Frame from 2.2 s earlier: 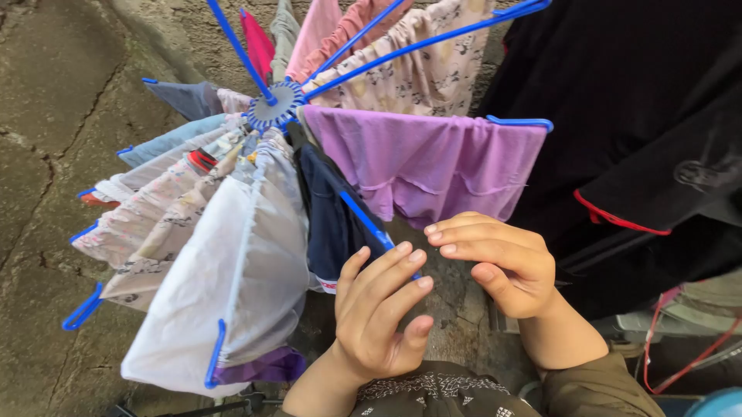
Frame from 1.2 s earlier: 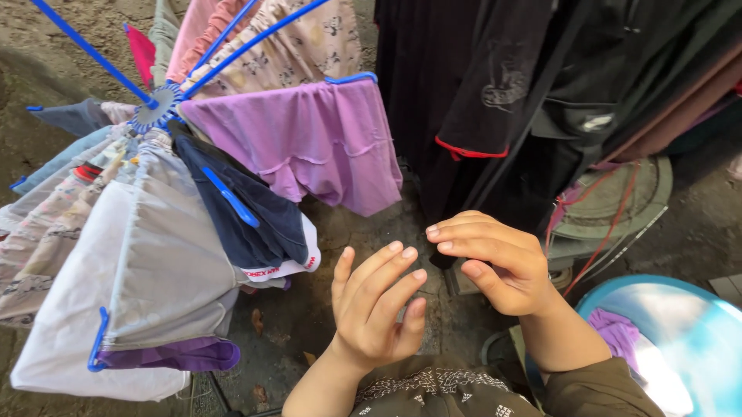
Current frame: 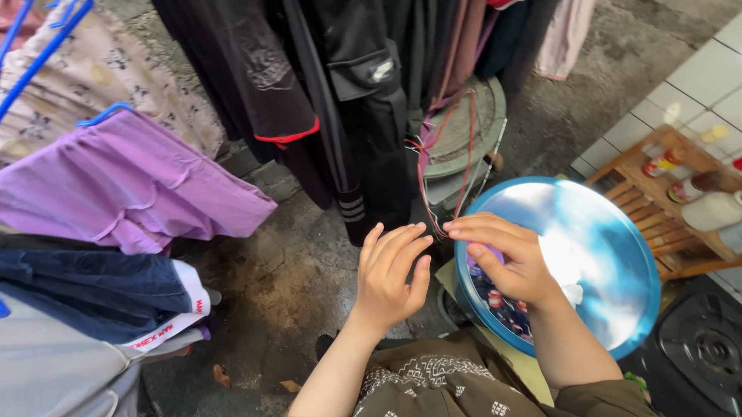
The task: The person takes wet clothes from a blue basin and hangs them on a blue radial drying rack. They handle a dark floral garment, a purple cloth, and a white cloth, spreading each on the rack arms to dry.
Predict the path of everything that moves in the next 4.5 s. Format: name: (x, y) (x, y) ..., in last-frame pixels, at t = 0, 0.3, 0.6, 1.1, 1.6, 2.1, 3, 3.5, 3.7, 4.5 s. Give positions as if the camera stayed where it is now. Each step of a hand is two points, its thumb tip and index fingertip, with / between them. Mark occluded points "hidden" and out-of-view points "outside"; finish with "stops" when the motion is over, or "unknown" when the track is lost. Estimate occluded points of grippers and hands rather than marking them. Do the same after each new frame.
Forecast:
dark navy floral garment: (504, 308) (504, 308) (504, 308) (504, 308) (525, 275) (522, 275) (517, 275) (530, 274) (535, 270) (547, 271)
left hand: (427, 255)/(431, 238) (468, 241)/(470, 228) (492, 241)/(494, 229) (516, 250)/(514, 229) (506, 248)/(518, 222) (506, 246)/(519, 221) (503, 245)/(515, 222) (503, 247)/(515, 226) (504, 248)/(514, 229) (530, 250)/(527, 248)
right hand: (472, 243)/(452, 237) (510, 225)/(496, 218) (530, 230)/(517, 225) (539, 240)/(530, 241) (531, 276)/(520, 254) (520, 283)/(513, 257) (517, 259)/(517, 253) (514, 242)/(514, 238) (519, 235)/(518, 234) (550, 250)/(543, 249)

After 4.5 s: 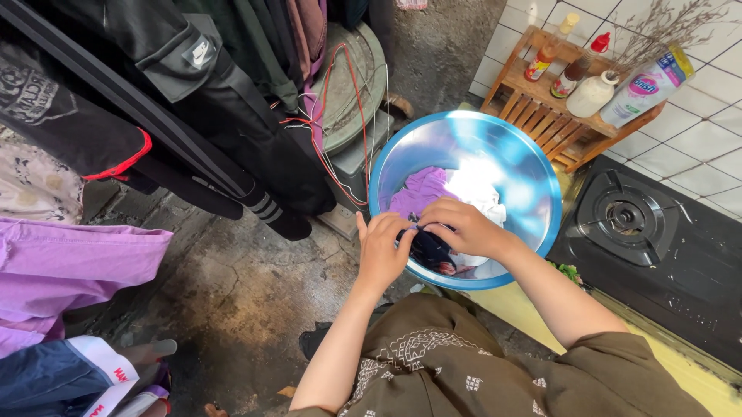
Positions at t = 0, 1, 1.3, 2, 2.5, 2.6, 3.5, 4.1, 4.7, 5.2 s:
dark navy floral garment: (431, 248) (397, 243) (361, 260) (251, 332) (180, 380) (168, 391) outside outside outside outside
left hand: (414, 230)/(413, 227) (334, 252)/(339, 251) (303, 285)/(311, 281) (230, 350)/(216, 336) (184, 388)/(156, 379) (170, 398)/(141, 391) outside outside outside outside
right hand: (425, 226)/(419, 228) (427, 222)/(425, 218) (384, 229)/(382, 231) (261, 295)/(258, 289) (146, 357)/(153, 346) (122, 374)/(128, 365) outside outside outside outside

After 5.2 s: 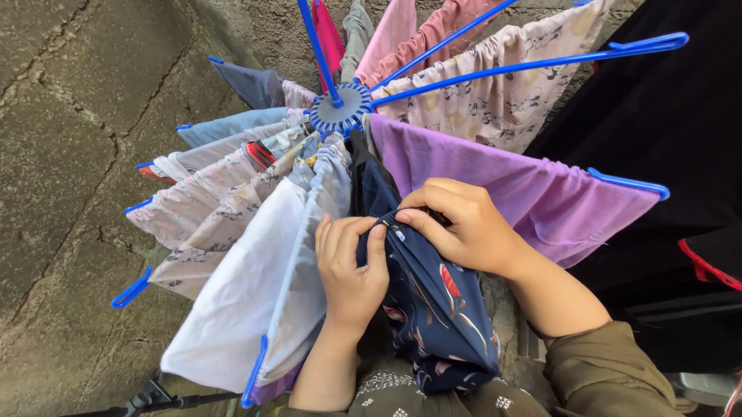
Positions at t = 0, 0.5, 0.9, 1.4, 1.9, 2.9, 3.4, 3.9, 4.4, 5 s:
dark navy floral garment: (435, 303) (438, 280) (433, 261) (433, 254) (426, 240) (431, 243) (410, 226) (409, 212) (411, 220) (390, 212)
left hand: (380, 226)/(378, 225) (369, 191)/(366, 191) (364, 172)/(360, 159) (382, 190)/(388, 179) (403, 204)/(409, 193) (402, 188)/(405, 182) (408, 230)/(412, 218) (420, 231)/(423, 227) (402, 198)/(404, 196) (413, 241)/(413, 237)
right hand: (402, 210)/(398, 210) (382, 169)/(378, 170) (373, 144)/(371, 146) (364, 137)/(366, 138) (422, 168)/(418, 168) (416, 186)/(414, 188) (411, 177)/(406, 172) (440, 222)/(430, 220) (424, 190)/(418, 186) (429, 228)/(422, 227)

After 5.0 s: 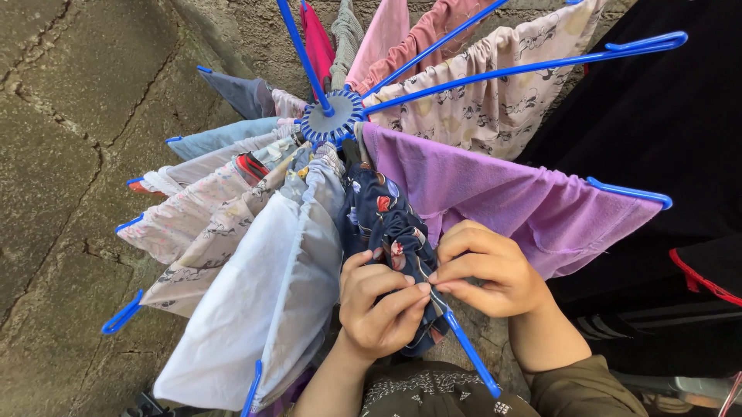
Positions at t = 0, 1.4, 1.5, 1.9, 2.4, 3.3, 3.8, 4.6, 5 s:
dark navy floral garment: (392, 246) (371, 206) stops
left hand: (423, 294)/(423, 290) (438, 339)/(436, 330) (451, 349)/(450, 338) (508, 387)/(509, 365) outside/(572, 401) outside outside outside outside
right hand: (442, 284)/(433, 280) (467, 318)/(458, 309) (479, 322)/(472, 313) (554, 372)/(540, 360) outside outside outside outside outside

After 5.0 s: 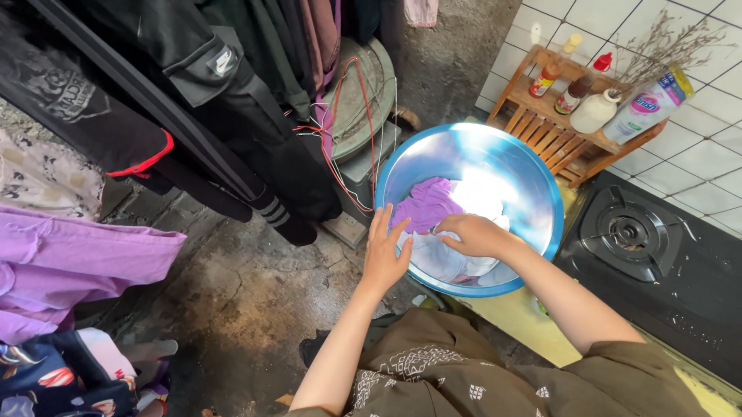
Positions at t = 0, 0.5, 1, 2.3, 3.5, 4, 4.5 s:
small light purple garment: (425, 204) (425, 204) (430, 198) (427, 200) (429, 213) (431, 216) (417, 217)
left hand: (410, 239)/(409, 222) (403, 231)/(400, 200) (403, 228)/(400, 199) (402, 227)/(399, 197) (416, 225)/(405, 204) (416, 219)/(410, 217) (384, 215)/(384, 220)
right hand: (441, 238)/(438, 236) (437, 242)/(426, 231) (426, 230)/(412, 218) (425, 208)/(423, 208) (430, 202)/(433, 200) (434, 197)/(427, 194) (440, 187)/(437, 186)

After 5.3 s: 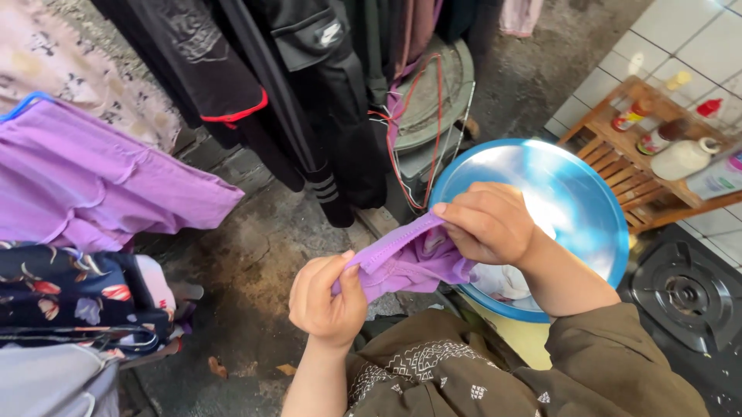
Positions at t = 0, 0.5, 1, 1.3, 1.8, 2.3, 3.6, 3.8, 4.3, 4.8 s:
small light purple garment: (406, 259) (345, 282) (306, 271) (302, 269) (322, 261) (331, 275) (328, 270) (329, 271) (313, 304) (273, 296)
left hand: (350, 266)/(348, 258) (274, 294)/(274, 287) (234, 279)/(235, 277) (232, 268)/(232, 267) (252, 266)/(250, 262) (267, 273)/(267, 272) (312, 284)/(311, 284) (314, 283)/(312, 282) (301, 277)/(298, 277) (267, 277)/(263, 276)
right hand: (449, 220)/(441, 210) (383, 233)/(371, 220) (352, 223)/(344, 219) (361, 213)/(353, 213) (357, 205)/(366, 214) (310, 243)/(322, 245) (310, 226)/(324, 232) (312, 226)/(323, 229) (307, 230)/(314, 232) (274, 226)/(279, 230)

